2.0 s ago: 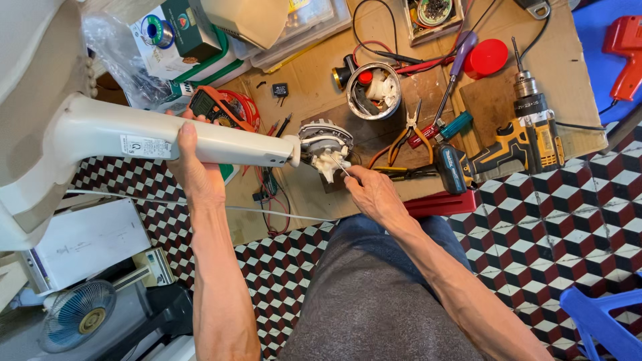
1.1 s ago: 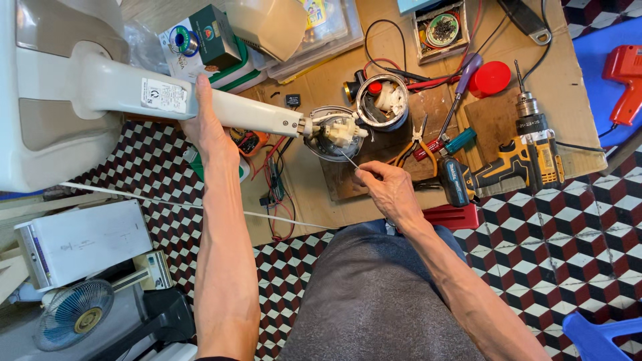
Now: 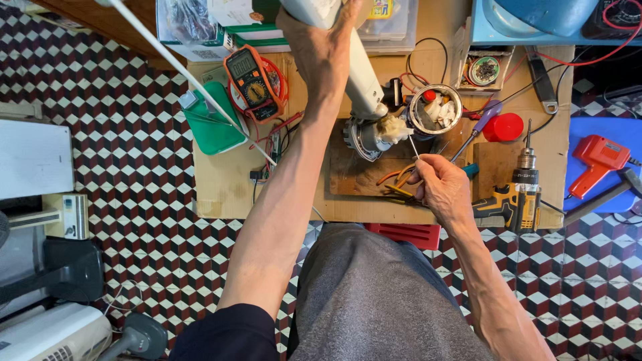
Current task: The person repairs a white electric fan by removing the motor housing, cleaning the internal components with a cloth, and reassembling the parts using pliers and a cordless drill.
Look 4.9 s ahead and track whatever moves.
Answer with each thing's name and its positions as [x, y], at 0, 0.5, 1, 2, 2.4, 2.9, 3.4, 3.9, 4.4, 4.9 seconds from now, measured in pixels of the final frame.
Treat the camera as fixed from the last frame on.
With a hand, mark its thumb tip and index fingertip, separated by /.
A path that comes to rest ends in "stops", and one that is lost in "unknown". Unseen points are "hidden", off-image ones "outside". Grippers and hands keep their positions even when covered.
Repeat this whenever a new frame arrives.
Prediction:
white electric fan body with exposed motor: [336, 30] [348, 38] [352, 40] [344, 34] [344, 33] [344, 34] [337, 25] [322, 17] outside outside
thin metal rod tool with loop handle: [416, 153] [406, 162] [391, 176] [396, 182] [396, 182] [395, 181] [402, 168] [402, 172] [405, 173] [404, 157]
left hand: [356, 4]/outside outside outside outside outside outside outside [345, 0]/outside outside outside
right hand: [419, 162]/[412, 160] [411, 170]/[406, 171] [397, 183]/[393, 185] [400, 188]/[399, 188] [400, 189]/[399, 187] [401, 189]/[399, 186] [408, 180]/[402, 176] [407, 181]/[402, 179] [410, 181]/[404, 179] [408, 166]/[402, 162]

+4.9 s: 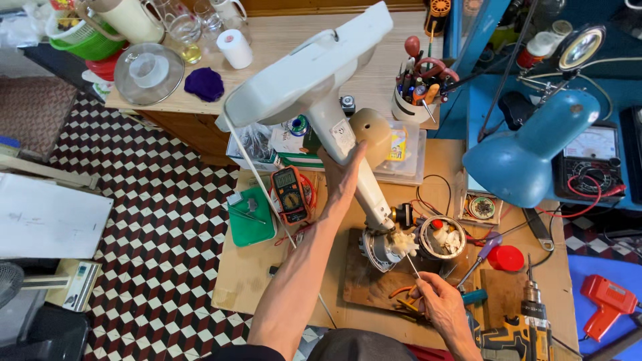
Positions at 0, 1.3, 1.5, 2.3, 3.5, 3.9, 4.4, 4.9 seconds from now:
white electric fan body with exposed motor: [339, 138] [332, 149] [353, 152] [357, 159] [379, 178] [372, 177] [373, 178] [386, 193]
thin metal rod tool with loop handle: [416, 272] [410, 260] [409, 260] [413, 259] [414, 265] [410, 262] [428, 268] [403, 275]
left hand: [362, 146]/[332, 140] [360, 160]/[323, 158] [379, 178]/[343, 170] [389, 199]/[374, 197] [390, 217]/[377, 209] [361, 257]/[354, 246] [360, 268]/[353, 249] [366, 272]/[363, 252]
right hand: [419, 281]/[414, 277] [412, 267]/[411, 262] [410, 268]/[407, 262] [415, 262]/[415, 257] [415, 266]/[411, 262] [416, 269]/[411, 261] [416, 271]/[410, 269] [394, 264]/[398, 266]

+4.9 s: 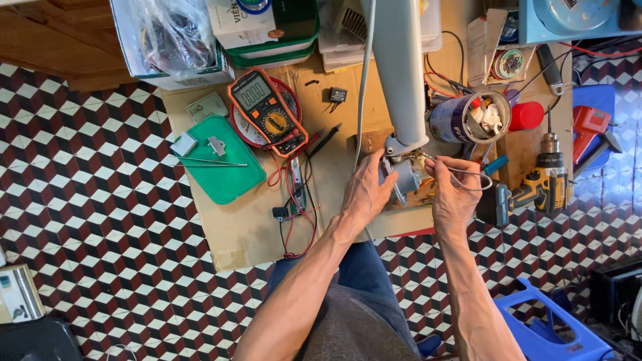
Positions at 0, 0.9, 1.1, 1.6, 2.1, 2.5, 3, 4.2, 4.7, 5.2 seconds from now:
white electric fan body with exposed motor: [399, 52] [387, 48] [387, 51] [388, 52] [389, 53] [388, 54] [387, 57] stops
thin metal rod tool with loop handle: [456, 171] [452, 163] [453, 162] [454, 163] [454, 162] [455, 162] [455, 162] [458, 151] [451, 138] [447, 120]
right hand: [442, 161]/[444, 160] [432, 155]/[437, 155] [435, 154]/[440, 155] [434, 154]/[438, 154] [433, 155]/[439, 155] [435, 154]/[440, 153] [434, 154]/[439, 154] [434, 148]/[440, 148] [433, 141]/[438, 141] [428, 132]/[436, 132]

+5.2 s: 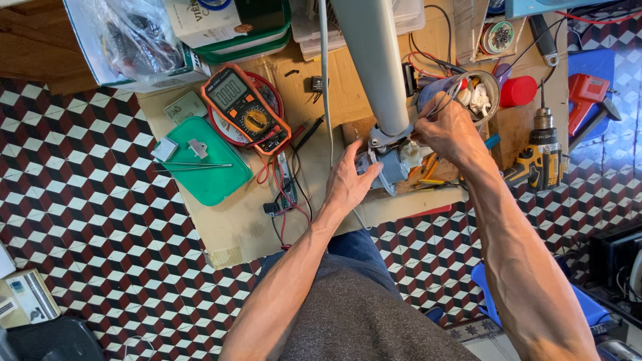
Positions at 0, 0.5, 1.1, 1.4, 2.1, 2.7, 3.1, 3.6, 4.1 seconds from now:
thin metal rod tool with loop handle: [437, 108] [429, 122] [408, 153] [411, 150] [430, 137] [415, 160] [419, 162] [452, 131] [448, 126]
left hand: [381, 166]/[359, 140] [379, 166]/[365, 140] [376, 163]/[363, 137] [383, 162]/[375, 137] [390, 169]/[365, 131] [385, 167]/[363, 124] stops
right hand: [418, 122]/[426, 121] [413, 130]/[420, 124] [400, 143]/[405, 143] [403, 142]/[409, 141] [413, 138]/[421, 136] [405, 148]/[410, 147] [409, 146]/[413, 142] [423, 131]/[429, 132] [419, 131]/[423, 132]

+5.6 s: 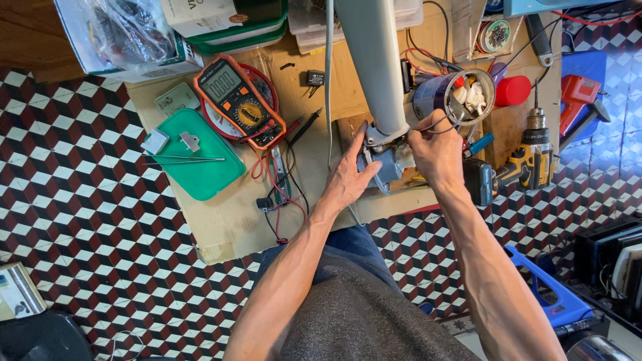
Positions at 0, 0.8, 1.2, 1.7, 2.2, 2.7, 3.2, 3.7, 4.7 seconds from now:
white electric fan body with exposed motor: [374, 44] [379, 43] [374, 37] [375, 44] [373, 43] [375, 41] [363, 34] outside outside
thin metal rod tool with loop handle: [434, 124] [433, 129] [398, 165] [446, 147] [439, 136] [434, 148] [481, 180] [488, 120] [479, 76]
right hand: [416, 130]/[421, 129] [411, 132]/[417, 133] [395, 154]/[396, 152] [417, 137]/[420, 139] [411, 132]/[415, 134] [409, 138]/[413, 139] [468, 161]/[468, 155] [479, 140]/[483, 134] [486, 92]/[489, 93]

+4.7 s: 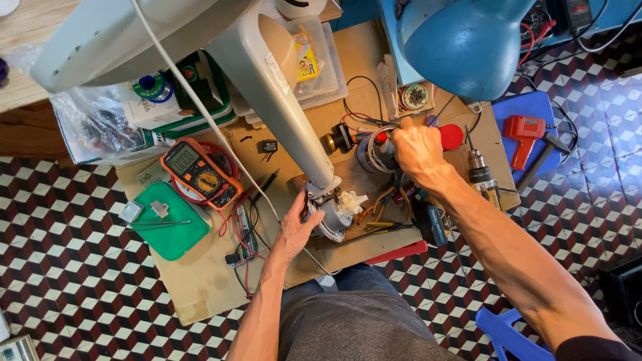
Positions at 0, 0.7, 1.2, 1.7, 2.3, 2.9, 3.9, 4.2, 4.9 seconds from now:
white electric fan body with exposed motor: [269, 85] [265, 88] [278, 106] [303, 110] [313, 118] [314, 118] [313, 116] [309, 121] [314, 118]
thin metal rod tool with loop handle: [395, 130] [414, 160] stops
yellow-handled needle-nose pliers: [395, 188] [400, 188] [405, 201] [377, 206] [372, 190] [364, 189] [366, 189] [366, 190] [371, 185]
left hand: [323, 213]/[306, 184] [324, 213]/[308, 186] [316, 215]/[295, 196] [373, 207]/[382, 207] [373, 193]/[382, 193] [366, 190]/[380, 192] [356, 196]/[376, 198] [336, 211]/[307, 195] [340, 202]/[316, 182]
right hand: [405, 142]/[408, 143] [397, 199]/[407, 191] [417, 208]/[418, 206] [389, 231]/[391, 199] [399, 198]/[386, 173] [388, 196]/[378, 175] [389, 195]/[386, 182] [388, 194]/[386, 181] [393, 190]/[386, 176]

